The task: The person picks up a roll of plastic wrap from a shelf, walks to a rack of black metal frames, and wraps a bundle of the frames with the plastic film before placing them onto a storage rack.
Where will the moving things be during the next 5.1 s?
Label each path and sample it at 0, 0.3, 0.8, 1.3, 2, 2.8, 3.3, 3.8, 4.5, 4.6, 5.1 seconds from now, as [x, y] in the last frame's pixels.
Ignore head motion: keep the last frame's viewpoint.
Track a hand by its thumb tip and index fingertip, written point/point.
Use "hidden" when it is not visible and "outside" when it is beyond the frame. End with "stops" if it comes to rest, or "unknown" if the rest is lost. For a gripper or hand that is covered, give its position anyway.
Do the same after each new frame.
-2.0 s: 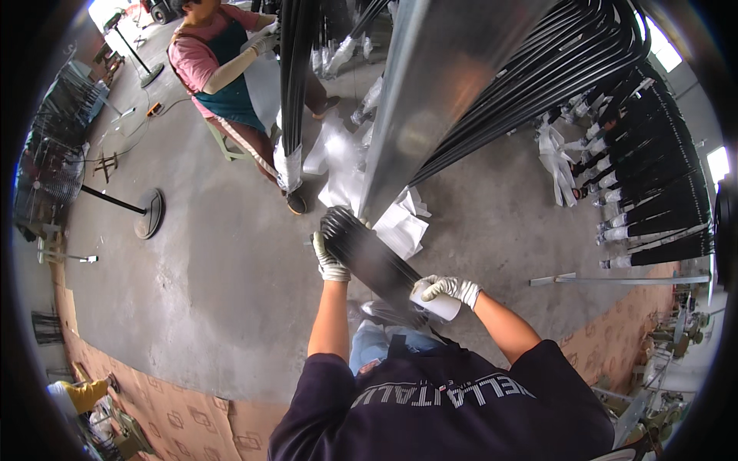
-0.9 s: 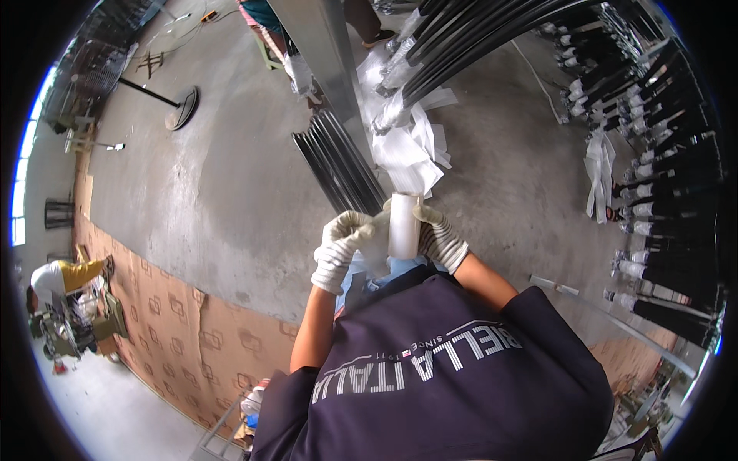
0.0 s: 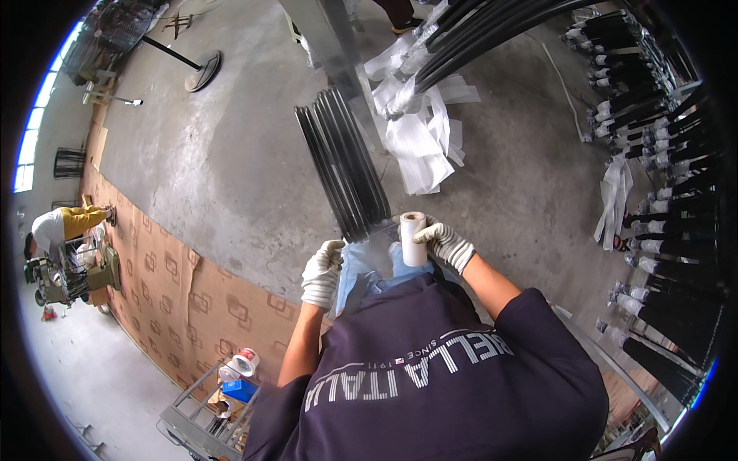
bundle of black metal frames: [344, 168] [344, 168] [344, 168] [343, 155] [346, 152] [348, 151] [349, 152] [342, 145] [351, 156] [359, 156] [357, 155]
roll of plastic wrap: [414, 239] [408, 189] hidden hidden hidden [362, 221] [364, 218] [404, 218] [397, 238] [400, 232] [419, 220]
left hand: [337, 254]/[341, 252] [327, 238]/[334, 230] [365, 213]/[359, 200] [337, 191]/[354, 186] [369, 199]/[357, 184] [376, 224]/[369, 206] [373, 220]/[364, 203] [379, 212]/[397, 188] [366, 216]/[398, 180] [357, 194]/[357, 159] [349, 176]/[378, 163]
right hand: [417, 240]/[405, 220] [397, 205]/[403, 179] [378, 174]/[369, 181] [392, 180]/[383, 183] [364, 213]/[395, 193] [387, 203]/[386, 192] [369, 257]/[381, 214] [404, 244]/[412, 212] [395, 264]/[399, 223] [393, 248]/[400, 209] [411, 248]/[414, 207]

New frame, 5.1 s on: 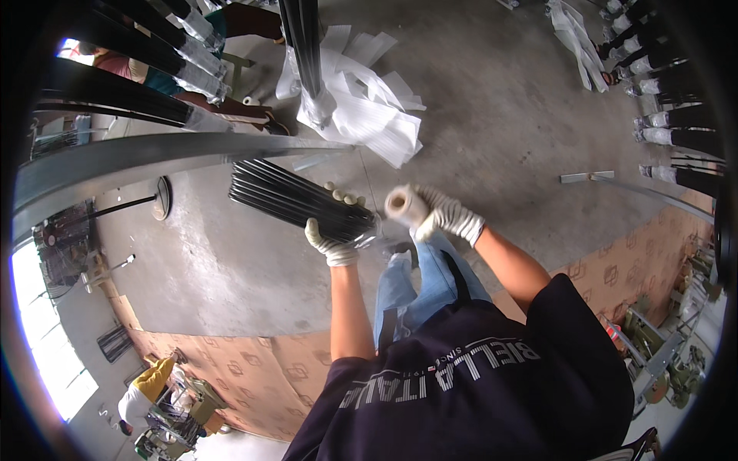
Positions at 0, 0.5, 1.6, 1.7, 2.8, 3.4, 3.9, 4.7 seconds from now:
bundle of black metal frames: [302, 202] [294, 210] [294, 209] [280, 240] [280, 240] [268, 228] [262, 248] [262, 248]
roll of plastic wrap: [408, 207] hidden [338, 274] [359, 278] hidden [311, 251] [303, 293] hidden
left hand: [310, 224]/[329, 189] [315, 244]/[299, 240] [359, 274]/[345, 266] [384, 279]/[357, 268] [313, 261]/[306, 249] [326, 251]/[315, 250] [330, 303]/[313, 288] [308, 268]/[316, 256]
right hand: [417, 239]/[395, 198] [319, 209]/[313, 215] [354, 235]/[356, 200] [364, 272]/[367, 223] [305, 234]/[297, 235] [320, 270]/[323, 216] [303, 310]/[302, 301] [321, 261]/[316, 261]

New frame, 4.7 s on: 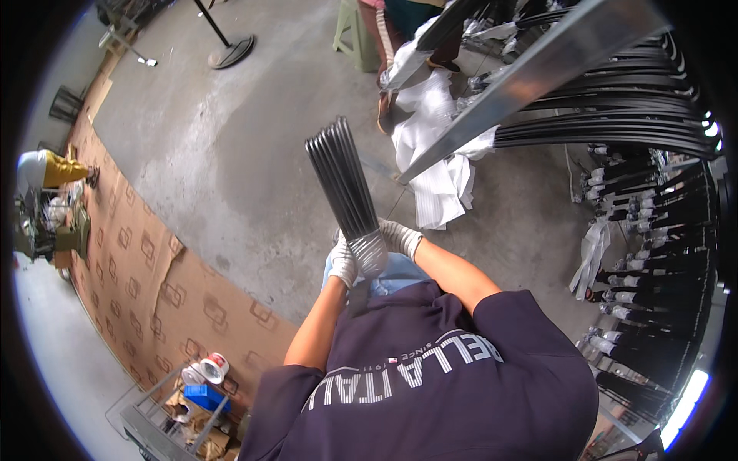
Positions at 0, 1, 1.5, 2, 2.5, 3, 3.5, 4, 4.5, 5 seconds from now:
bundle of black metal frames: [346, 190] [346, 190] [341, 157] [341, 186] [359, 185] [356, 195] [338, 158] [342, 159] [354, 178] [355, 188]
roll of plastic wrap: hidden [336, 208] [351, 207] [340, 205] [331, 203] [333, 211] [331, 189] [345, 183] [337, 188] [330, 193]
left hand: [345, 228]/[358, 226] [326, 187]/[325, 187] [306, 125]/[352, 121] [318, 144]/[356, 139] [340, 204]/[341, 195] [337, 191]/[342, 196] [316, 157]/[318, 168] [319, 124]/[343, 138] [328, 137]/[354, 133] [336, 191]/[342, 185]
right hand: [361, 233]/[354, 229] [340, 197]/[333, 191] [347, 204]/[344, 201] [360, 222]/[345, 219] [357, 213]/[340, 222] [330, 142]/[359, 102] [334, 161]/[347, 138] [334, 195]/[351, 178] [361, 178]/[357, 166] [353, 185]/[338, 187]

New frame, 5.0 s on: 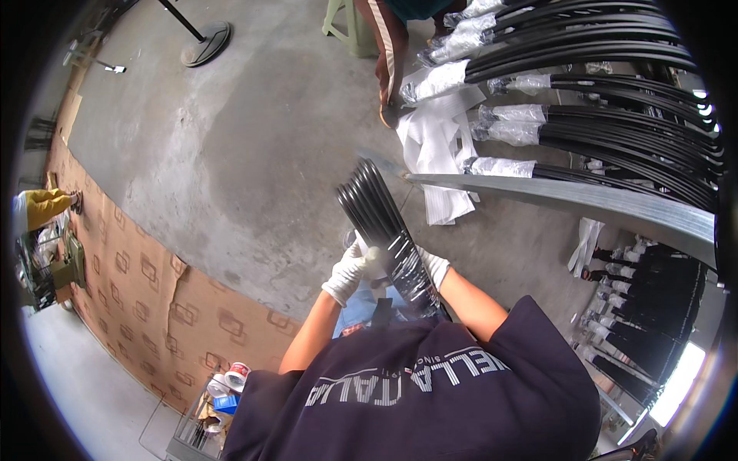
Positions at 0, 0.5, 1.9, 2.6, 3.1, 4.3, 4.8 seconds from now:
bundle of black metal frames: [390, 236] [407, 270] [394, 234] [392, 251] [394, 258] [372, 236] [395, 269]
roll of plastic wrap: [367, 249] [369, 256] hidden [333, 231] [364, 210] hidden hidden
left hand: [376, 251]/[376, 235] [354, 246]/[375, 244] [357, 204]/[360, 191] [316, 224]/[337, 221] [314, 170]/[332, 156] [325, 216]/[339, 205] [338, 205]/[351, 197]
right hand: [394, 244]/[374, 240] [358, 211]/[365, 161] [383, 204]/[363, 208] [319, 203]/[333, 201] [333, 201]/[333, 186] [351, 188]/[339, 184] [328, 225]/[319, 191]

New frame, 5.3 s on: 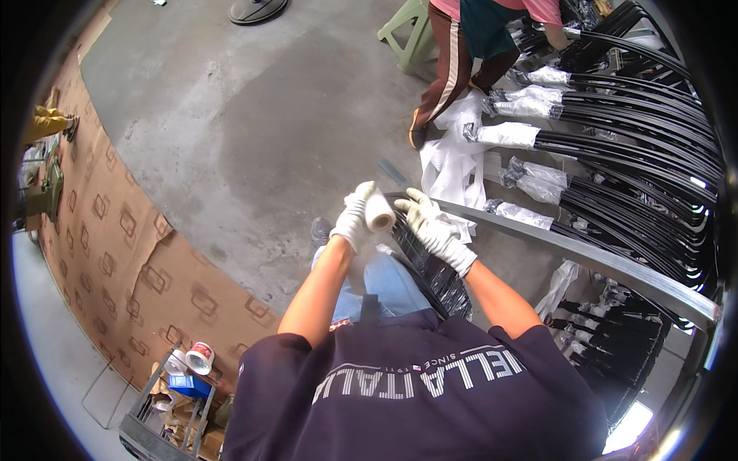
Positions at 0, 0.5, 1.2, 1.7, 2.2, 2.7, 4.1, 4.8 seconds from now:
bundle of black metal frames: [429, 263] [422, 261] [393, 255] [393, 274] [408, 259] [408, 259] [382, 281] [384, 302]
roll of plastic wrap: [377, 210] [380, 210] [412, 222] [398, 242] [384, 262] [369, 283] hidden [385, 265]
left hand: [364, 182]/[373, 191] [363, 180]/[377, 190] [376, 206]/[382, 213] [351, 256]/[368, 253] [363, 265]/[375, 255] [348, 265]/[371, 265] [346, 241]/[350, 230] [369, 255]/[369, 259]
right hand: [399, 221]/[403, 195] [365, 196]/[378, 211] [396, 215]/[400, 210] [386, 243]/[383, 249] [398, 245]/[400, 250] [389, 232]/[391, 242] [370, 246]/[368, 252] [373, 242]/[368, 248]

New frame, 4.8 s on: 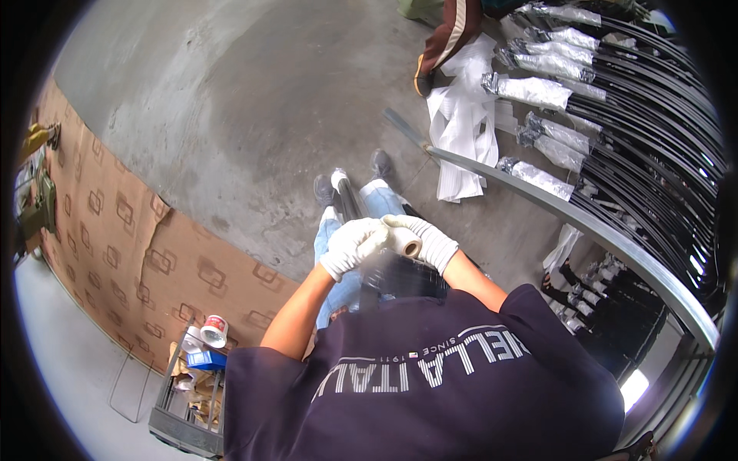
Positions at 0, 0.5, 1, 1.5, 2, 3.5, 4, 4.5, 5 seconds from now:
bundle of black metal frames: [398, 274] [398, 274] [398, 274] [398, 247] [461, 243] [522, 204] [521, 189] [519, 189] [537, 205]
roll of plastic wrap: [402, 240] [404, 221] [524, 238] [477, 266] [470, 309] [529, 231] [536, 230] [531, 234] [531, 243]
left hand: [384, 233]/[384, 235] [375, 239]/[367, 244] [382, 229]/[362, 241] [392, 209]/[364, 210] [457, 229]/[435, 212] [539, 153]/[535, 141] [490, 159]/[498, 121] [479, 162]/[509, 132] [514, 189]/[530, 162]
right hand: [387, 215]/[382, 221] [404, 199]/[394, 206] [546, 232]/[508, 206] [477, 258]/[473, 234] [494, 297]/[468, 284] [552, 238]/[539, 224] [558, 236]/[544, 221] [555, 244]/[539, 221] [558, 249]/[542, 229]

